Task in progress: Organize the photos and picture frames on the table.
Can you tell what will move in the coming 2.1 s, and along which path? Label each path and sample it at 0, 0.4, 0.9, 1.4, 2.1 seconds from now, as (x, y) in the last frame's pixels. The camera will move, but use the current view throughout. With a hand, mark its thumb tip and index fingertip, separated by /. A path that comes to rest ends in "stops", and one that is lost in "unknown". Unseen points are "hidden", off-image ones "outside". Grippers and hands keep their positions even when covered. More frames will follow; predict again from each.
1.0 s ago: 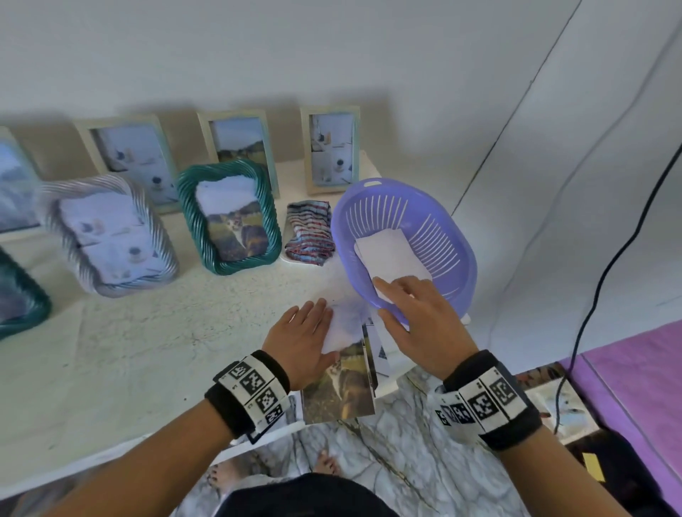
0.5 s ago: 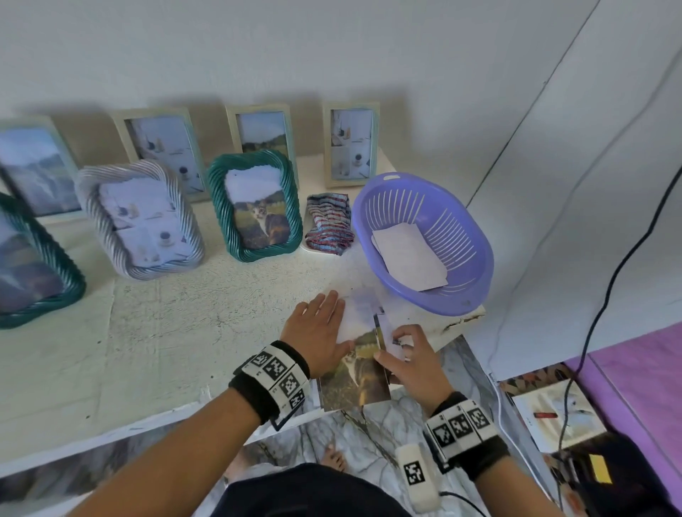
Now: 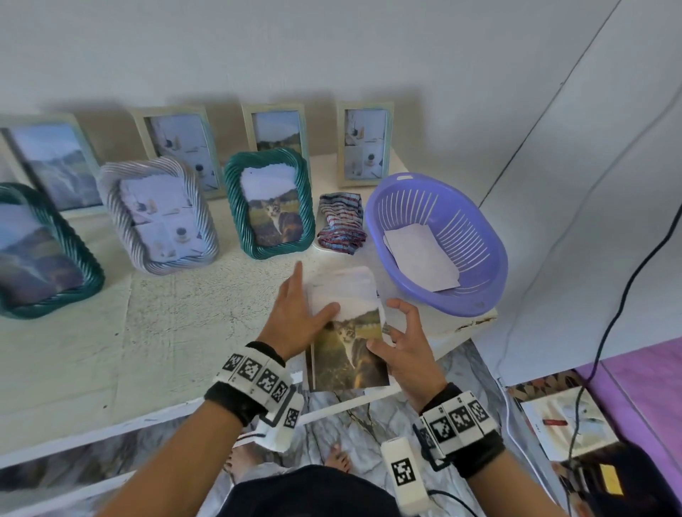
stack of photos with cat picture on top: (345, 332) (328, 274) (321, 292) (450, 205) (423, 253)
left hand: (337, 302)/(296, 260) (309, 276)/(304, 252) (319, 303)/(307, 282) (382, 255)/(368, 245) (390, 256)/(382, 258)
right hand: (367, 341)/(382, 304) (352, 289)/(356, 285) (338, 307)/(339, 292) (472, 213)/(470, 202) (437, 222)/(440, 203)

